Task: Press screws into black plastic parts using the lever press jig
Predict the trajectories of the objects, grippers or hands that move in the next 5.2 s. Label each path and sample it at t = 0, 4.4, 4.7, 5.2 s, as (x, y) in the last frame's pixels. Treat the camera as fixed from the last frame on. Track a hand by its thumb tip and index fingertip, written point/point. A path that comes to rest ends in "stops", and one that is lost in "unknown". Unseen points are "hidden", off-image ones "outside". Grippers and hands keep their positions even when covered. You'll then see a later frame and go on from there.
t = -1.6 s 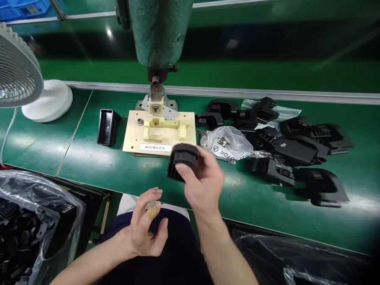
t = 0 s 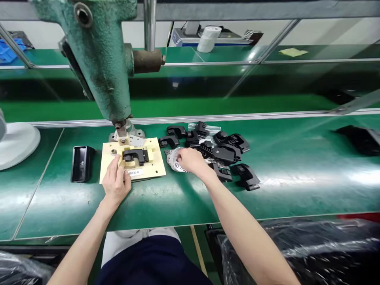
small metal screw: hidden (136, 216) (128, 186) (118, 146)
left hand: (125, 170)/(126, 161) (135, 212)/(127, 193) (124, 177)/(113, 165) (121, 146)/(113, 132)
right hand: (180, 159)/(177, 160) (137, 216)/(139, 217) (137, 174)/(135, 178) (123, 147)/(122, 149)

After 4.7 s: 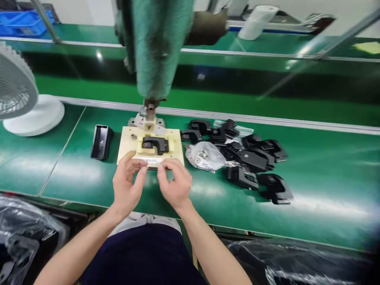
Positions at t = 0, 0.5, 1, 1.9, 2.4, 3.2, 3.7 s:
small metal screw: (150, 175) (144, 132) (145, 131) (148, 132) stops
left hand: (148, 165)/(137, 151) (147, 133)/(141, 117) (151, 133)/(144, 114) (152, 131)/(142, 111) (152, 129)/(142, 109) (152, 129)/(136, 103) (151, 131)/(137, 105)
right hand: (162, 164)/(159, 168) (148, 134)/(147, 137) (149, 132)/(147, 135) (150, 129)/(151, 133) stops

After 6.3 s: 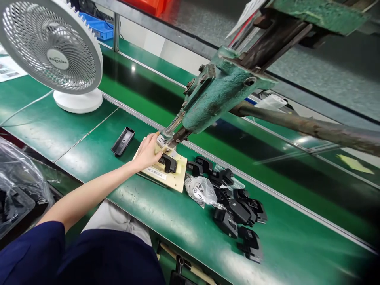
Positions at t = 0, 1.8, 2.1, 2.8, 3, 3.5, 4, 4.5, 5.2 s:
black plastic clip housing: (168, 162) (168, 162) (168, 162) (168, 162) (164, 160) (156, 194) (151, 215) (149, 204) (140, 186)
small metal screw: hidden hidden hidden hidden hidden hidden (143, 208) (139, 199) hidden
left hand: (159, 151)/(161, 134) (145, 151)/(148, 137) (130, 181)/(138, 174) (132, 188)/(137, 182) (132, 188)/(137, 181) (130, 194)/(130, 178) (144, 215)/(142, 191) (136, 205)/(136, 180) (108, 174)/(98, 152)

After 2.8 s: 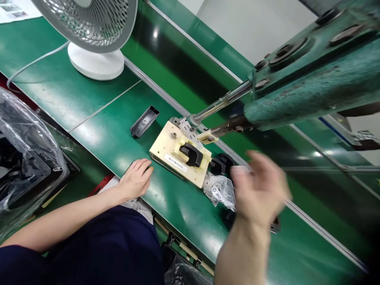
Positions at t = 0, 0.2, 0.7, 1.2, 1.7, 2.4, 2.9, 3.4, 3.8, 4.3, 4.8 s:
black plastic clip housing: (191, 154) (190, 153) (181, 194) (170, 211) (169, 199) (160, 178) (161, 172) stops
small metal screw: hidden hidden hidden (162, 202) (157, 190) hidden hidden hidden hidden hidden hidden
left hand: (148, 175)/(154, 169) (149, 175)/(155, 168) (150, 185)/(151, 167) (165, 211)/(161, 182) (155, 197)/(156, 170) (127, 158)/(118, 132) (112, 146)/(106, 125) (83, 101)/(81, 77) (85, 103)/(85, 80) (82, 103)/(84, 82) (91, 110)/(93, 90)
right hand: (229, 167)/(241, 151) (185, 161)/(193, 148) (175, 201)/(194, 189) (168, 219)/(168, 225) (158, 202)/(165, 197) (140, 174)/(141, 161) (136, 164)/(139, 151) (97, 104)/(92, 79) (95, 101)/(93, 80) (91, 101)/(89, 81) (101, 107)/(100, 89)

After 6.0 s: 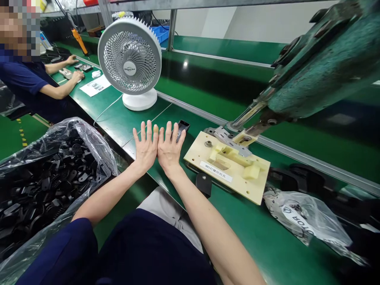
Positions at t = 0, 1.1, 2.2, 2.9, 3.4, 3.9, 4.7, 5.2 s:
left hand: (154, 139)/(156, 126) (161, 138)/(162, 127) (139, 136)/(140, 123) (138, 135)/(139, 124) (135, 136)/(136, 124) (130, 154)/(137, 136) (139, 144)/(136, 129) (141, 140)/(141, 128)
right hand: (162, 136)/(160, 127) (172, 135)/(171, 128) (148, 134)/(151, 130) (147, 133)/(149, 132) (143, 131)/(145, 131) (148, 139)/(150, 133) (150, 139)/(150, 128) (147, 135)/(147, 127)

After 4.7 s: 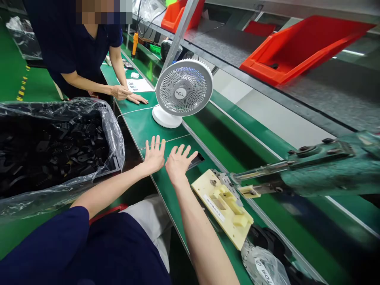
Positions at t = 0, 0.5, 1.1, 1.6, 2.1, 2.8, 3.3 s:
left hand: (160, 155)/(163, 140) (164, 152)/(167, 142) (166, 152)/(169, 143) (167, 154)/(170, 145) (162, 161)/(166, 149) (174, 175)/(178, 160) (181, 207)/(184, 197)
right hand: (173, 156)/(176, 146) (173, 152)/(174, 144) (174, 153)/(176, 144) (175, 155)/(177, 147) (172, 161)/(174, 151) (157, 166)/(156, 155) unknown

